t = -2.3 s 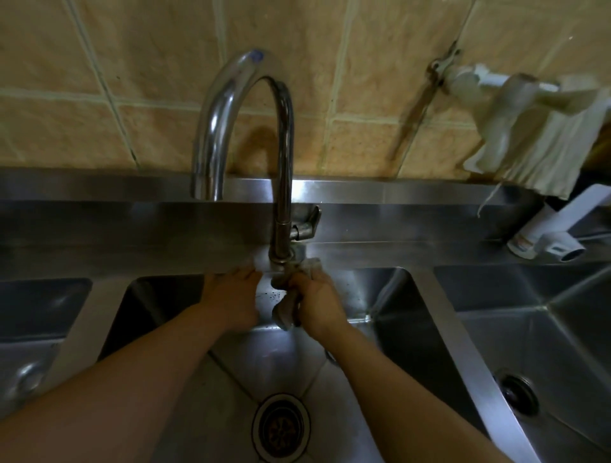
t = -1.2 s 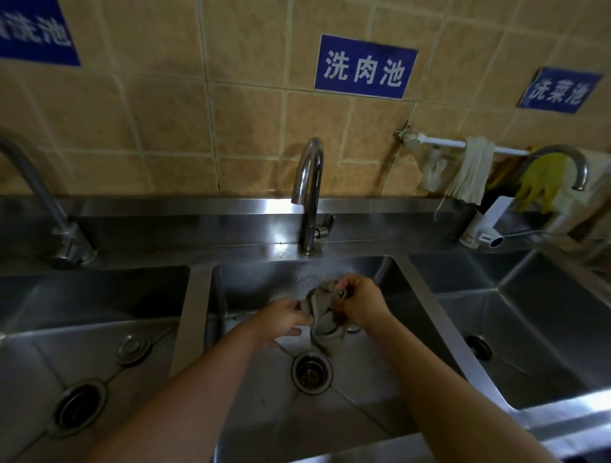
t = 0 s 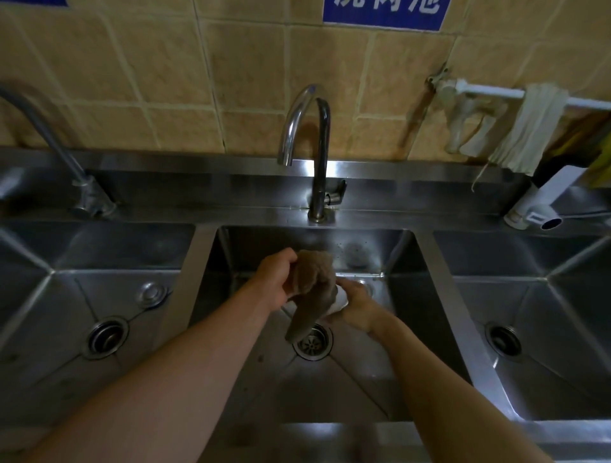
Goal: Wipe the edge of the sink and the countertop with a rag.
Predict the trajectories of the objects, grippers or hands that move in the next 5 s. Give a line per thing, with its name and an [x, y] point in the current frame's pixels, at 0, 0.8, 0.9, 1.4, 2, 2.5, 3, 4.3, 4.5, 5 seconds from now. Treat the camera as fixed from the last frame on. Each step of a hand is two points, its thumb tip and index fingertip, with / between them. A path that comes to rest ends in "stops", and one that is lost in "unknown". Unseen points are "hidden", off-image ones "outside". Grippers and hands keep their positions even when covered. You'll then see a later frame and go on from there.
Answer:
grey rag: [312, 288] [311, 293] [311, 292] [314, 294] [319, 303] [322, 309] [317, 312] [311, 309] [311, 311] [311, 325]
left hand: [298, 258]/[309, 258] [291, 273]/[304, 262] [292, 274]/[308, 266] [302, 293]/[303, 297] [316, 294]/[328, 288] [321, 294]/[321, 293] [312, 296]/[321, 300] [306, 309]/[315, 308] [307, 299]/[311, 301] [308, 309]/[307, 315]
right hand: [320, 319]/[319, 289] [309, 308]/[313, 291] [313, 307]/[314, 296] [320, 291]/[326, 280] [326, 307]/[328, 294] [328, 289]/[325, 292] [321, 297]/[324, 306] [306, 307]/[306, 295] [310, 299]/[314, 309] [316, 315]/[307, 324]

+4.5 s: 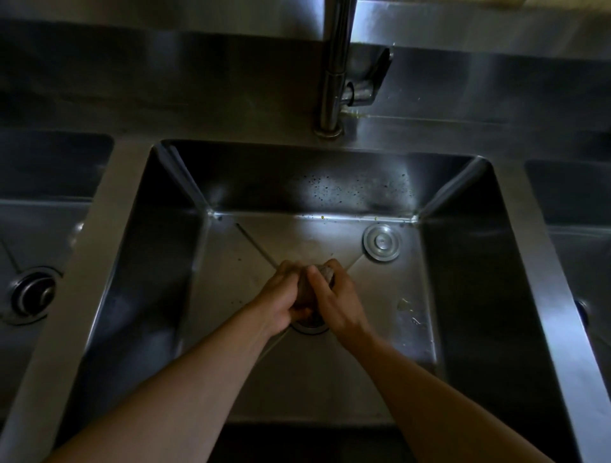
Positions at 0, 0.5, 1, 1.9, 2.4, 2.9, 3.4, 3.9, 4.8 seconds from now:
grey rag: [310, 284] [310, 293] [311, 301] [311, 291] [315, 299] [315, 302] [308, 283] [302, 297] [319, 303]
left hand: [304, 263]/[311, 267] [306, 271]/[304, 282] [304, 275]/[303, 283] [301, 267]/[297, 280] [304, 275]/[306, 289] [310, 272]/[311, 285] [313, 275]/[320, 286] [301, 301]/[287, 312] [310, 271]/[308, 287]
right hand: [309, 266]/[314, 279] [317, 278]/[304, 288] [314, 280]/[303, 290] [318, 270]/[310, 282] unknown

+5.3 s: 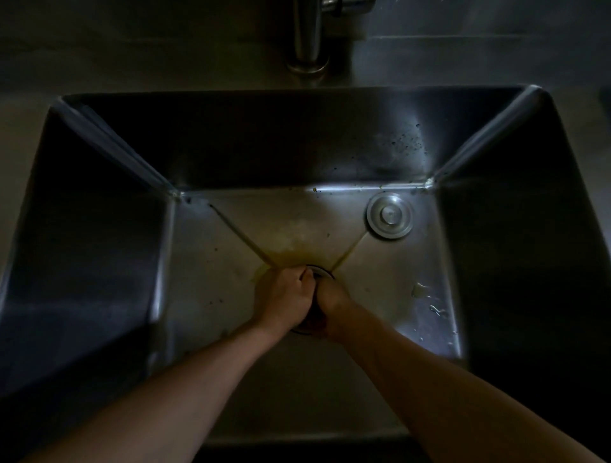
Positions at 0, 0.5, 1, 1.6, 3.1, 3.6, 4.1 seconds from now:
grey rag: [314, 298] [317, 297] [315, 298] [306, 300] outside [481, 299] [558, 186]
right hand: [305, 278]/[293, 282] [310, 275]/[304, 280] [312, 285]/[301, 292] [314, 283]/[308, 291] [466, 384]/[380, 309] outside outside

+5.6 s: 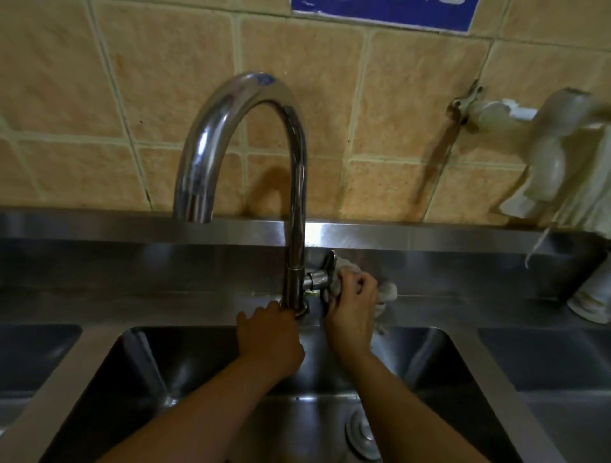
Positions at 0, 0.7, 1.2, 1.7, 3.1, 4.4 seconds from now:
grey rag: [357, 284] [384, 280] [365, 239] [475, 248] [351, 282] [373, 304]
left hand: [296, 338]/[295, 308] [292, 327]/[288, 313] [298, 330]/[292, 314] [296, 322]/[290, 309] [294, 329]/[289, 317] [297, 338]/[293, 314]
right hand: [331, 294]/[339, 269] [378, 284]/[395, 272] [340, 259]/[329, 221] [463, 255]/[488, 224] [341, 293]/[354, 273] [359, 315]/[363, 291]

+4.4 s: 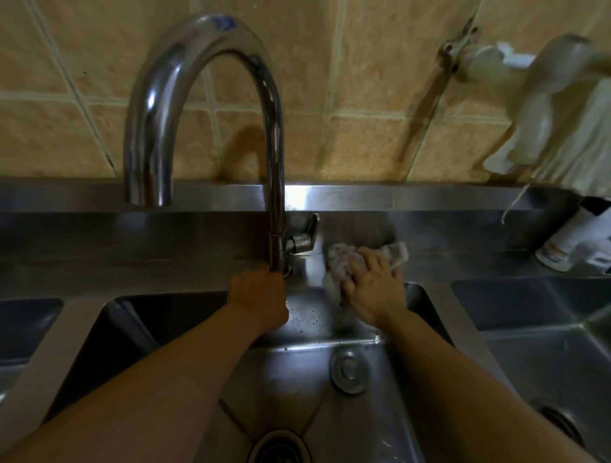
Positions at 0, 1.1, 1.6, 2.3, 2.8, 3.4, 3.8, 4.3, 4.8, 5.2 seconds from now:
grey rag: [355, 263] [448, 265] [439, 278] [479, 349] [434, 270] [330, 267] [321, 288] [227, 251] [190, 271] [94, 269]
left hand: [282, 299]/[277, 276] [285, 299]/[276, 284] [284, 311]/[275, 284] [280, 318]/[282, 271] [276, 306]/[276, 273] [240, 328]/[250, 278] [152, 341]/[165, 288] [96, 347]/[115, 289] [76, 366]/[90, 319] [46, 348]/[37, 284]
right hand: [342, 274]/[346, 251] [435, 269]/[449, 252] [414, 302]/[421, 259] [437, 366]/[466, 313] [407, 267]/[421, 249] [302, 287]/[305, 249] [311, 301]/[310, 280] [219, 262]/[237, 246] [169, 289]/[187, 273] [72, 289]/[80, 261]

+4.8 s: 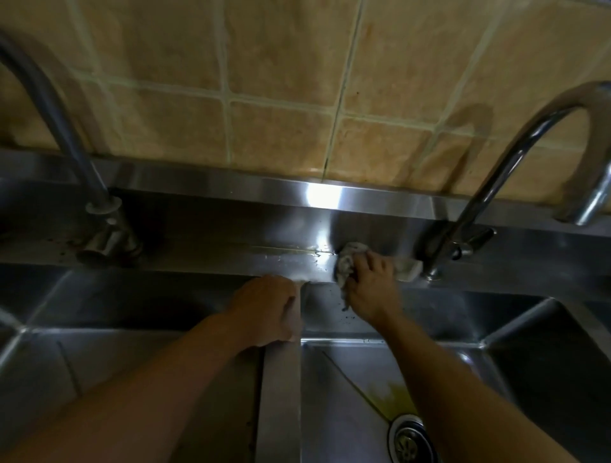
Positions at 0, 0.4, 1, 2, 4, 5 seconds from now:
grey rag: [365, 265] [278, 254] [405, 268] [253, 257] [346, 266] [268, 193]
left hand: [296, 338]/[291, 299] [269, 319]/[244, 264] [272, 326]/[244, 281] [157, 306]/[158, 270] [286, 286]/[284, 272] [197, 279]/[206, 259]
right hand: [351, 280]/[354, 266] [264, 271]/[262, 246] [381, 277]/[396, 256] [232, 271]/[240, 241] [351, 274]/[342, 260] [244, 219]/[250, 175]

